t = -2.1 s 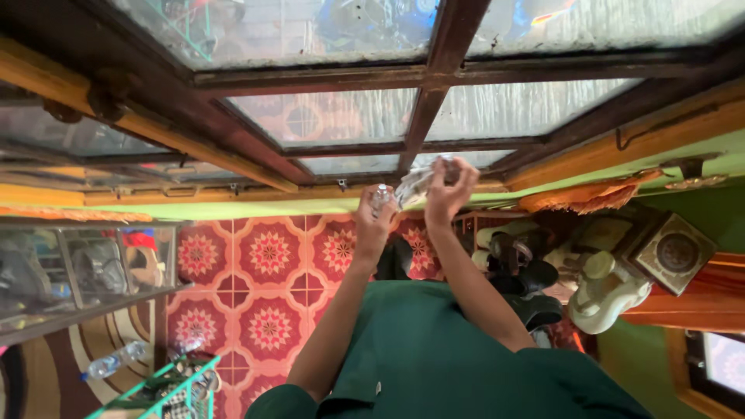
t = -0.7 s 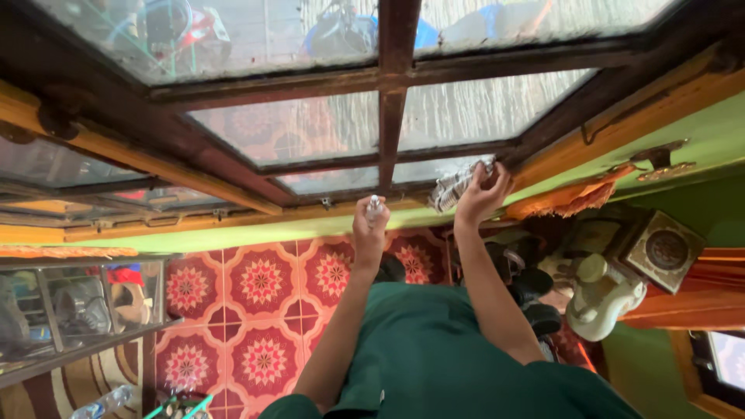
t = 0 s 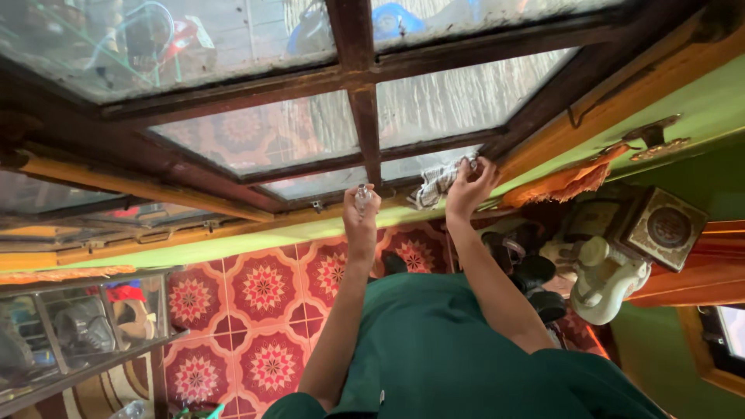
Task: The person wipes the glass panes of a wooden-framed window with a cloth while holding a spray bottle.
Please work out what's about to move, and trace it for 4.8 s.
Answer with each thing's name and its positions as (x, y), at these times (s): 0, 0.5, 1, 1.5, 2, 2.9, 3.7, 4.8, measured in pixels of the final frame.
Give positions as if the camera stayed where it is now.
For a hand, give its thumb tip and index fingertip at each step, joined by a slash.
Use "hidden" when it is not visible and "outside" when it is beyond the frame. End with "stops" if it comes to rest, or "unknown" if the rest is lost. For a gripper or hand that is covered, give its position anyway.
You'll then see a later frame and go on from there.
white checkered cloth: (439, 183) (410, 182) (353, 190) (369, 188) (403, 188) (432, 182) (433, 190) (407, 192)
small clear spray bottle: (362, 200) (326, 205) (285, 210) (297, 204) (341, 194) (366, 199) (356, 206) (346, 210)
left hand: (375, 196)/(371, 189) (339, 201)/(333, 193) (299, 207)/(293, 199) (311, 202)/(306, 194) (354, 193)/(349, 186) (379, 195)/(375, 189) (369, 203)/(363, 196) (358, 207)/(354, 200)
right hand: (466, 160)/(477, 160) (435, 160)/(443, 160) (364, 168)/(372, 167) (379, 170)/(386, 169) (419, 166)/(428, 164) (460, 160)/(469, 161) (462, 165)/(467, 171) (428, 168)/(440, 173)

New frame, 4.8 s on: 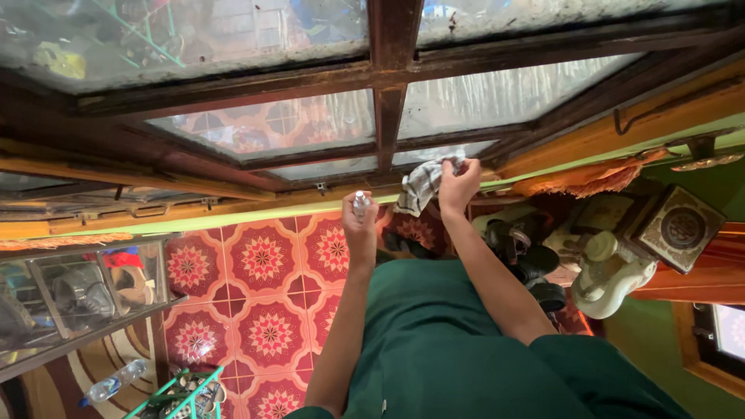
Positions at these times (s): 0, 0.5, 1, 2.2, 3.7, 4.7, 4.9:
white checkered cloth: (423, 185) (412, 193) (390, 200) (458, 193) (439, 183) (357, 278) (338, 305)
small clear spray bottle: (360, 206) (363, 209) (349, 221) (375, 207) (375, 220) (306, 297) (282, 323)
left hand: (373, 203)/(368, 196) (377, 207)/(371, 199) (362, 217)/(356, 211) (388, 204)/(381, 195) (389, 217)/(385, 210) (320, 301)/(318, 293) (298, 328)/(296, 313)
right hand: (446, 160)/(459, 166) (432, 169)/(446, 169) (392, 178)/(403, 178) (486, 170)/(494, 168) (452, 167)/(463, 165) (367, 259)/(377, 256) (345, 287)/(354, 284)

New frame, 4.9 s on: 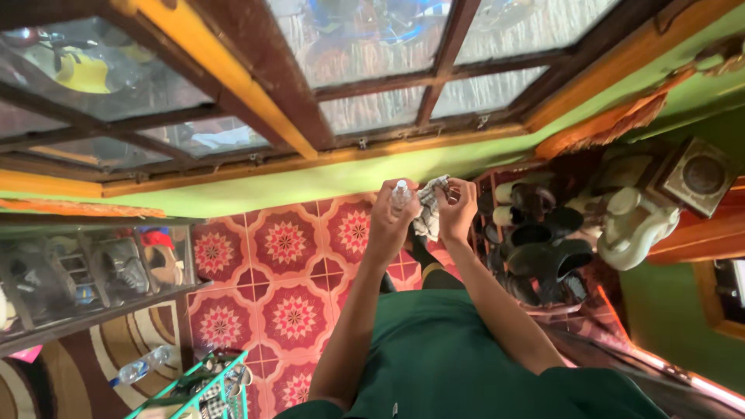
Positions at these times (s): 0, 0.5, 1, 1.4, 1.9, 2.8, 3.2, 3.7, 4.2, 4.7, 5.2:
white checkered cloth: (430, 206) (417, 228) (420, 228) (422, 225) (412, 200) (374, 74) (369, 36) (350, 28) (334, 25) (312, 52) (315, 49)
small clear spray bottle: (399, 198) (389, 242) (396, 265) (404, 278) (370, 204) (319, 73) (308, 64) (282, 77) (270, 81) stops
left hand: (417, 201)/(414, 188) (405, 240)/(395, 224) (404, 261)/(398, 248) (427, 286)/(408, 262) (372, 197)/(386, 195) (328, 48)/(337, 69) (319, 43)/(327, 65) (287, 58)/(302, 82) (268, 66)/(286, 84) stops
right hand: (437, 188)/(446, 183) (422, 214)/(431, 209) (420, 219)/(428, 215) (426, 218)/(435, 216) (424, 184)/(435, 183) (392, 59)/(405, 54) (390, 3)/outside outside outside (332, 25)/(338, 12) (321, 32)/(327, 10)

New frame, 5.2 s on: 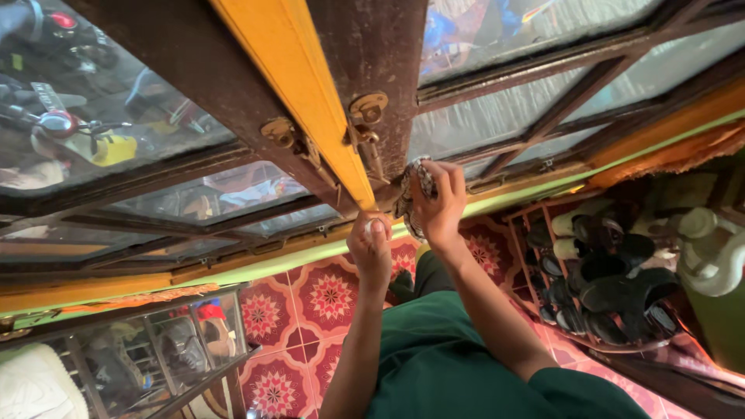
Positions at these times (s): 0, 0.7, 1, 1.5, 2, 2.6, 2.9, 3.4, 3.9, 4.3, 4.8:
white checkered cloth: (413, 193) (417, 199) (435, 190) (427, 190) (505, 163) (477, 183) (519, 155) (455, 179) (424, 176) (464, 160) (403, 179)
small clear spray bottle: (372, 230) (376, 233) (387, 225) (398, 224) (415, 214) (435, 200) (432, 202) (438, 204) (393, 205) (374, 210) (370, 223)
left hand: (377, 218)/(386, 224) (381, 220)/(388, 226) (394, 214)/(401, 219) (404, 211)/(410, 216) (422, 201)/(426, 208) (443, 186)/(444, 196) (442, 190)/(444, 199) (450, 194)/(452, 200) (396, 191)/(409, 200) (377, 196)/(389, 206) (367, 214)/(383, 216)
right hand: (416, 175)/(425, 163) (423, 170)/(432, 163) (443, 164)/(453, 157) (433, 170)/(441, 159) (520, 139)/(535, 135) (490, 152)/(502, 146) (525, 138)/(540, 131) (458, 166)/(464, 149) (430, 166)/(432, 158) (483, 137)/(500, 124) (408, 168)/(406, 156)

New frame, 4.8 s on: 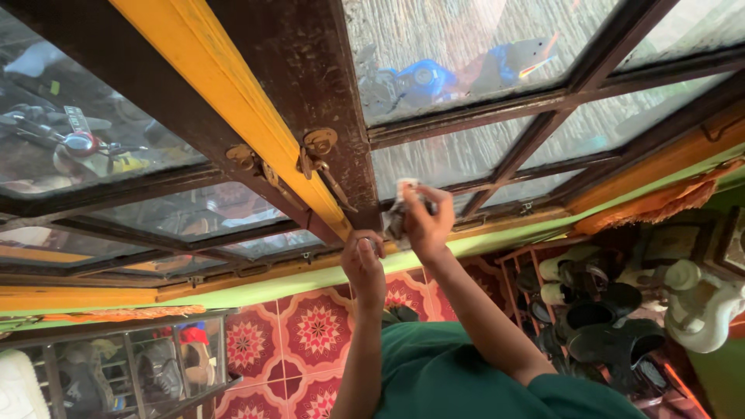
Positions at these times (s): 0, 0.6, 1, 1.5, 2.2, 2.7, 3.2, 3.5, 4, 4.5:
white checkered cloth: (398, 209) (452, 201) (361, 207) (418, 206) (409, 214) (378, 207) (453, 212) (476, 206) (467, 206) (435, 195)
small clear spray bottle: (364, 249) (359, 267) (330, 266) (334, 263) (337, 272) (355, 258) (406, 240) (442, 228) (435, 235) (396, 247)
left hand: (362, 241)/(377, 244) (357, 255)/(373, 261) (325, 255)/(344, 261) (331, 251)/(345, 258) (334, 262)/(350, 269) (356, 248)/(370, 250) (414, 224)/(423, 234) (462, 212)/(459, 220) (453, 219)/(452, 229) (399, 234)/(418, 240)
right hand: (403, 200)/(403, 189) (468, 181)/(479, 176) (372, 206)/(365, 190) (434, 182)/(447, 177) (422, 188)/(435, 177) (389, 209)/(387, 191) (477, 187)/(490, 181) (464, 207)/(484, 197) (455, 212)/(477, 196) (440, 183)/(449, 164)

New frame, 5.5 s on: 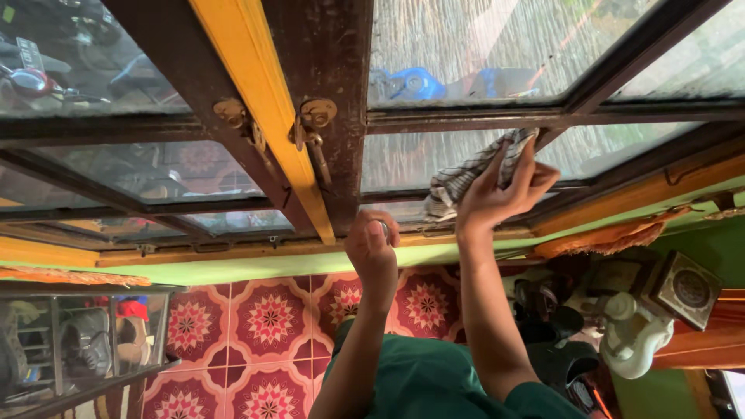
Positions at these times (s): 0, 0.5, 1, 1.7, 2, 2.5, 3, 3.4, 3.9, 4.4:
white checkered cloth: (468, 177) (472, 181) (448, 195) (470, 196) (502, 183) (499, 191) (490, 181) (433, 166) (414, 196) (420, 211)
small clear spray bottle: (380, 232) (377, 228) (377, 226) (390, 226) (399, 226) (391, 229) (392, 230) (373, 237) (372, 257) (385, 252)
left hand: (372, 220)/(388, 229) (369, 215)/(386, 226) (368, 214)/(385, 224) (380, 216)/(398, 224) (393, 215)/(408, 225) (383, 222)/(398, 226) (387, 218)/(399, 227) (367, 227)/(382, 233) (363, 247)/(379, 253) (381, 239)/(393, 249)
right hand: (505, 149)/(530, 137) (503, 160)/(527, 143) (474, 177)/(485, 164) (500, 177)/(529, 168) (535, 155)/(569, 143) (543, 152)/(572, 142) (522, 146)/(543, 138) (437, 166)/(447, 136) (422, 191)/(434, 171) (428, 201)/(438, 188)

